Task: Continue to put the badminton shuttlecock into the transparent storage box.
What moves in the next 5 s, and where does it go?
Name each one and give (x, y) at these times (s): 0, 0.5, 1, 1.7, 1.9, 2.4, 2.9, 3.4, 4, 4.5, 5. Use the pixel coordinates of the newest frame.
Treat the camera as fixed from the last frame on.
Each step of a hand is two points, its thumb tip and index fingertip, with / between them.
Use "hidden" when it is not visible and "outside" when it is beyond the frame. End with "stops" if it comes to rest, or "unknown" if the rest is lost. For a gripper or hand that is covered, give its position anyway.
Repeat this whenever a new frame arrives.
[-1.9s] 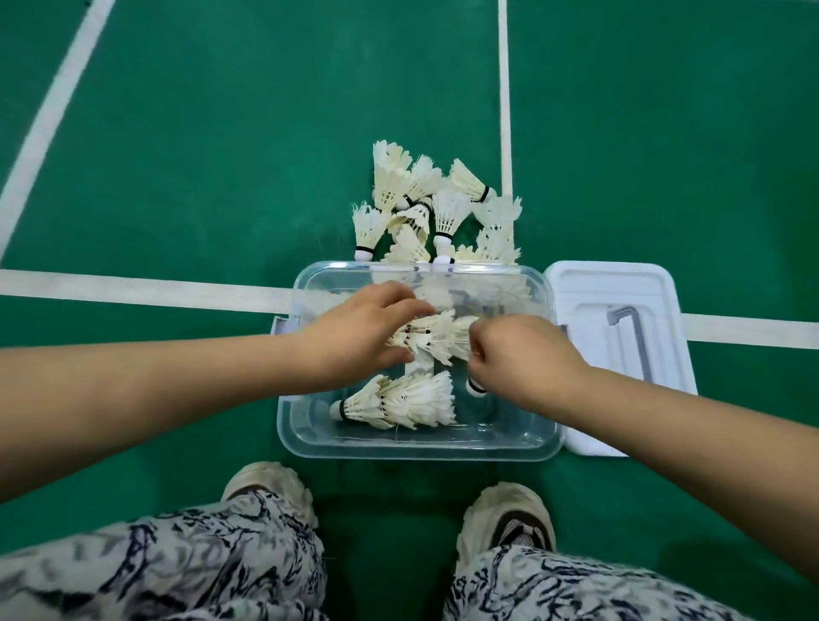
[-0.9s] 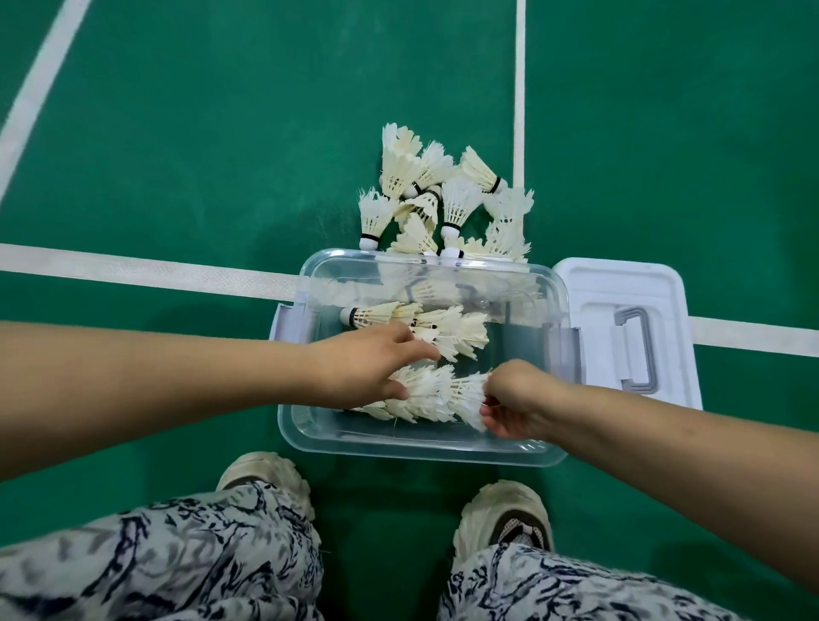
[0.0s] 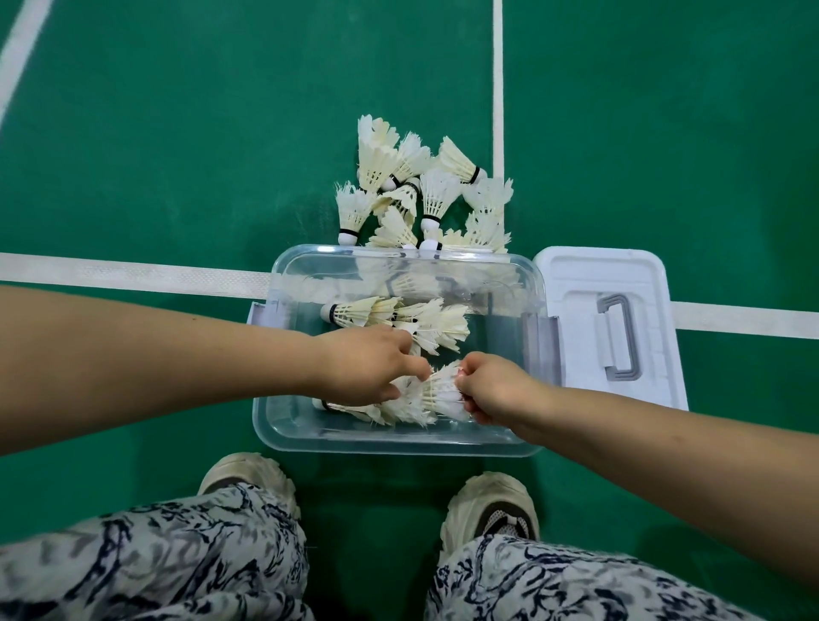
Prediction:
white feather shuttlecock: (447, 392) (445, 382) (432, 376) (439, 390) (441, 387) (453, 386) stops
white feather shuttlecock: (485, 228) (485, 228) (485, 228) (485, 228) (485, 228) (485, 228) (485, 228) (483, 229) (480, 230) (480, 179) (447, 324)
white feather shuttlecock: (488, 196) (488, 196) (488, 196) (488, 196) (488, 196) (488, 196) (488, 196) (474, 207) (474, 213) (489, 125) (442, 280)
left hand: (407, 387)/(433, 368) (397, 385)/(414, 372) (397, 382)/(412, 369) (388, 420)/(431, 380) (386, 417)/(426, 371) (432, 285)/(444, 274) (403, 205)/(414, 180) (402, 219)/(410, 188) (404, 224)/(412, 193) (415, 197)/(429, 154) (429, 278)/(429, 243)
right hand: (465, 380)/(457, 383) (475, 366)/(467, 371) (444, 365)/(449, 375) (450, 407)/(444, 402) (447, 408)/(458, 423) (435, 285)/(430, 298) (467, 206)/(472, 165) (456, 240)/(463, 189) (484, 222)/(486, 217) (500, 142)/(506, 128) (450, 276)/(440, 262)

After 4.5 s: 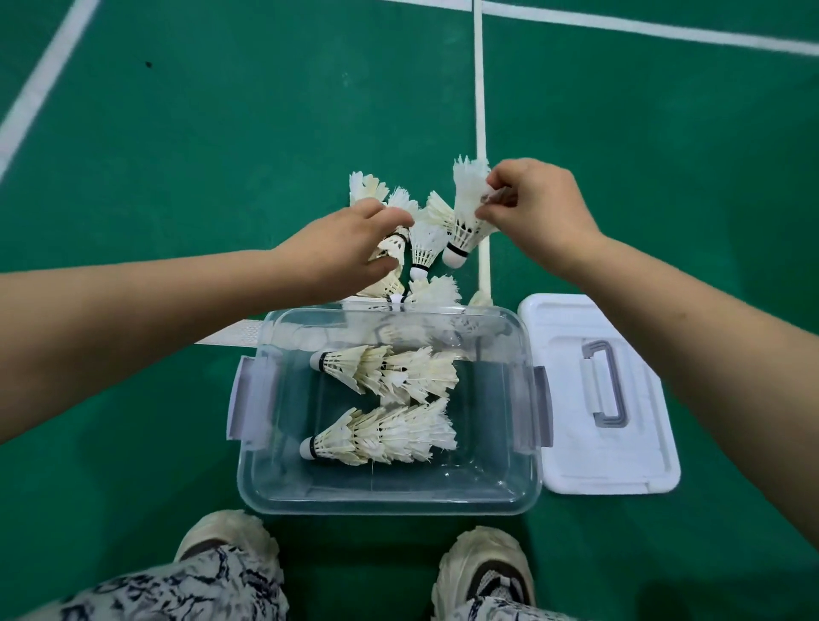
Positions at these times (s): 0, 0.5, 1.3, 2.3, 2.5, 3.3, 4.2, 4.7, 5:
white feather shuttlecock: (463, 239) (434, 383) (425, 391) (447, 408) (451, 405) (465, 411) stops
white feather shuttlecock: (471, 190) (428, 338) (492, 408) (500, 423) (500, 421) (425, 430) (420, 401) (438, 410) (430, 406)
left hand: (403, 256)/(416, 215) (416, 335)/(416, 301) (401, 394)/(392, 418) (447, 414)/(428, 419) (458, 423)/(427, 409) (435, 403)/(431, 382) (411, 392)/(405, 378) (429, 415)/(429, 397) (430, 389)/(412, 383)
right hand: (481, 205)/(487, 192) (436, 334)/(426, 320) (474, 368)/(458, 349) (481, 384)/(469, 370) (482, 380)/(471, 368) (409, 387)/(404, 370) (450, 330)/(449, 332) (480, 337)/(481, 339) (476, 335)/(477, 337)

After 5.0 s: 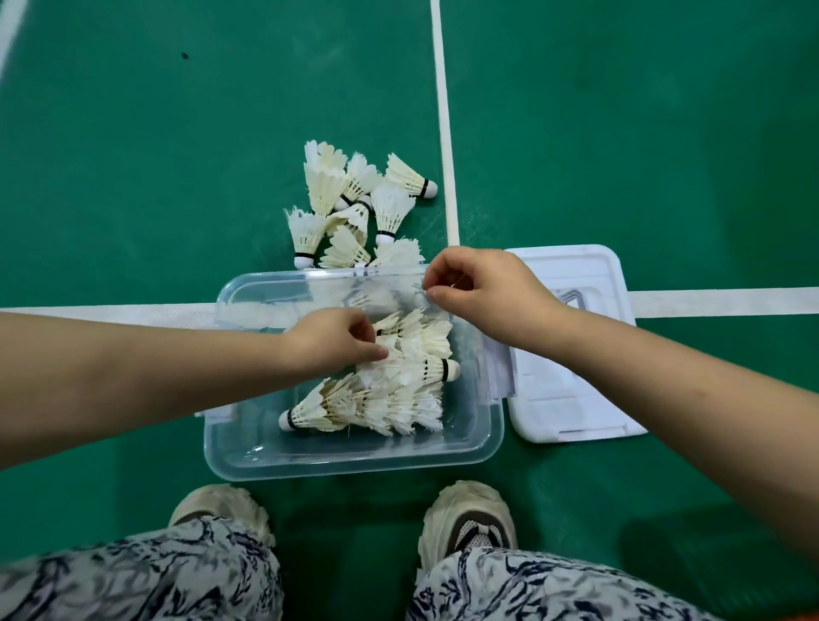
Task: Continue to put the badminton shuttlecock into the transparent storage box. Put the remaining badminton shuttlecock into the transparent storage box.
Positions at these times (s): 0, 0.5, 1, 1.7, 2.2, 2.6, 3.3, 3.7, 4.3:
white feather shuttlecock: (395, 259) (395, 259) (395, 259) (382, 242) (375, 234) (385, 234) (352, 336) (303, 356) (337, 354)
cream feather shuttlecock: hidden hidden hidden (399, 239) (388, 233) (394, 253) (407, 375) (414, 366) (425, 373)
left hand: (392, 351)/(374, 347) (342, 252)/(332, 250) (317, 235)/(310, 229) (319, 239)/(317, 239) (327, 246)/(324, 239) (373, 277)/(392, 200) (341, 337)/(329, 321) (286, 324)/(268, 352) (306, 343)/(317, 360)
right hand: (424, 290)/(423, 292) (406, 234)/(401, 206) (405, 255)/(398, 232) (403, 217)/(414, 222) (400, 193)/(403, 191) (388, 198)/(390, 203) (358, 286)/(367, 290) (371, 289)/(379, 294) (382, 302)/(392, 308)

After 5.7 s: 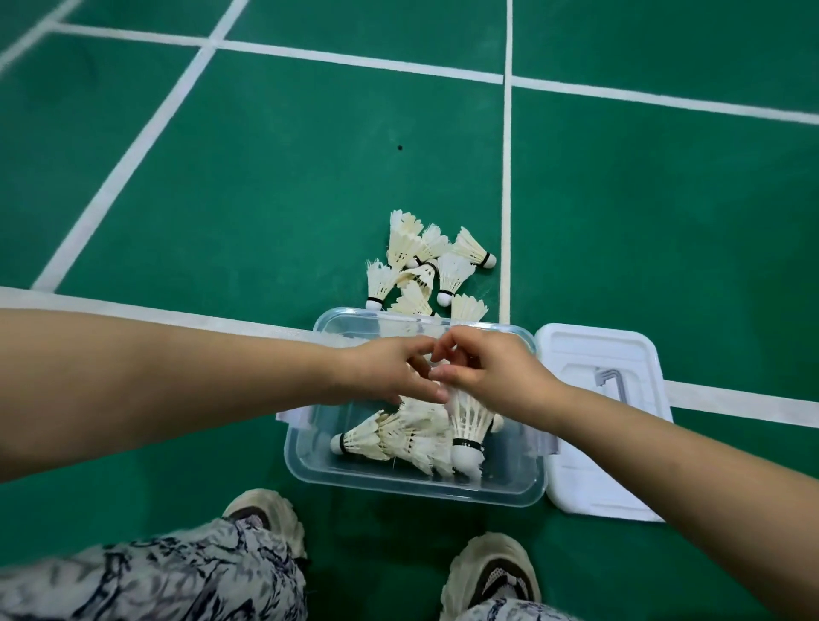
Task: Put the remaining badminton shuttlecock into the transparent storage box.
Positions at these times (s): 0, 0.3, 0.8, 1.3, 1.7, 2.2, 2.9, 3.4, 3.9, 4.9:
cream feather shuttlecock: (470, 429) (424, 425) (369, 388) (396, 391) (414, 410) stops
worn feather shuttlecock: (417, 279) (417, 279) (417, 279) (417, 279) (417, 279) (417, 279) (417, 279) (407, 277) (410, 270) (409, 229)
cream feather shuttlecock: (411, 302) (411, 302) (411, 302) (411, 302) (411, 302) (411, 302) (411, 302) (403, 305) (413, 297) (412, 283)
left hand: (452, 398)/(460, 365) (410, 399)/(414, 386) (377, 363)/(357, 370) (394, 371)/(380, 379) (401, 405)/(391, 404) (406, 308)/(379, 319) (381, 274)/(374, 261) (386, 278)/(381, 253) (374, 275)/(377, 251) (385, 268)/(393, 236)
right hand: (427, 370)/(433, 362) (383, 366)/(389, 361) (424, 321)/(424, 335) (447, 330)/(445, 345) (456, 340)/(454, 354) (439, 316)/(437, 326) (408, 304)/(401, 269) (402, 301)/(401, 290) (407, 297)/(415, 288) (403, 278)/(415, 263)

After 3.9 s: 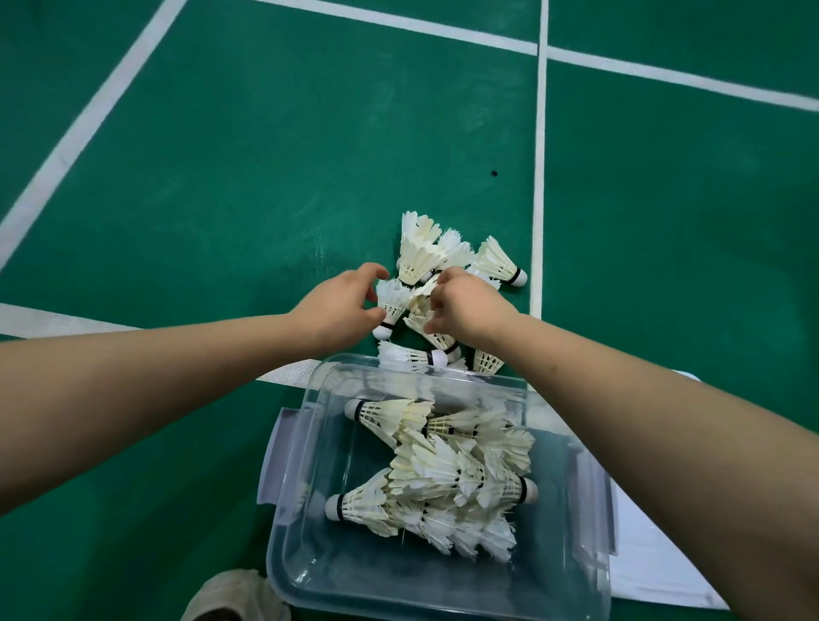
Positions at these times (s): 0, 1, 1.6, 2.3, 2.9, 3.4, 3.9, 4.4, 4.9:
worn feather shuttlecock: (429, 292) (444, 264) (399, 395) (392, 444) (397, 427) (408, 458) (415, 482) (378, 475) (378, 475)
cream feather shuttlecock: (431, 327) (445, 336) (411, 466) (499, 413) (502, 446) (483, 461) (468, 456) (445, 415) (408, 434)
left hand: (386, 304)/(390, 269) (408, 315)/(420, 268) (445, 388)/(433, 390) (376, 473)/(389, 426) (368, 437)/(377, 419) (399, 491)/(443, 392) (403, 511)/(435, 435) (407, 469)/(421, 373) (396, 427)/(422, 391)
right hand: (424, 326)/(433, 314) (435, 335)/(449, 310) (402, 475)/(413, 440) (505, 442)/(525, 447) (512, 453)/(529, 455) (509, 460)/(499, 466) (495, 444)/(486, 463) (480, 401)/(485, 452) (410, 423)/(412, 451)

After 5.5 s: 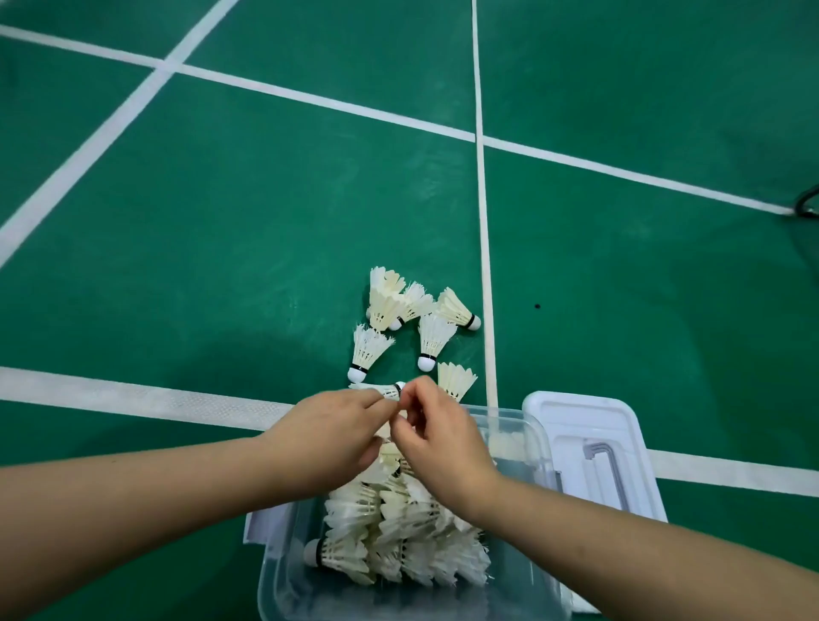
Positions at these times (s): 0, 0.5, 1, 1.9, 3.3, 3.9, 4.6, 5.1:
white feather shuttlecock: (366, 352) (366, 352) (366, 352) (366, 352) (412, 332) (456, 408) (376, 463) (365, 468)
cream feather shuttlecock: (384, 309) (384, 309) (384, 309) (384, 309) (456, 298) (508, 369) (415, 466) (389, 468)
left hand: (391, 425)/(405, 398) (366, 350)/(364, 353) (361, 328)/(361, 334) (323, 349)/(326, 349) (424, 370)/(420, 320) (492, 442)/(488, 390) (348, 452)/(389, 428) (339, 468)/(357, 451)
right hand: (393, 411)/(398, 414) (384, 347)/(389, 329) (367, 329)/(384, 288) (358, 342)/(377, 293) (425, 327)/(428, 327) (499, 410)/(486, 406) (436, 451)/(434, 455) (413, 455)/(403, 461)

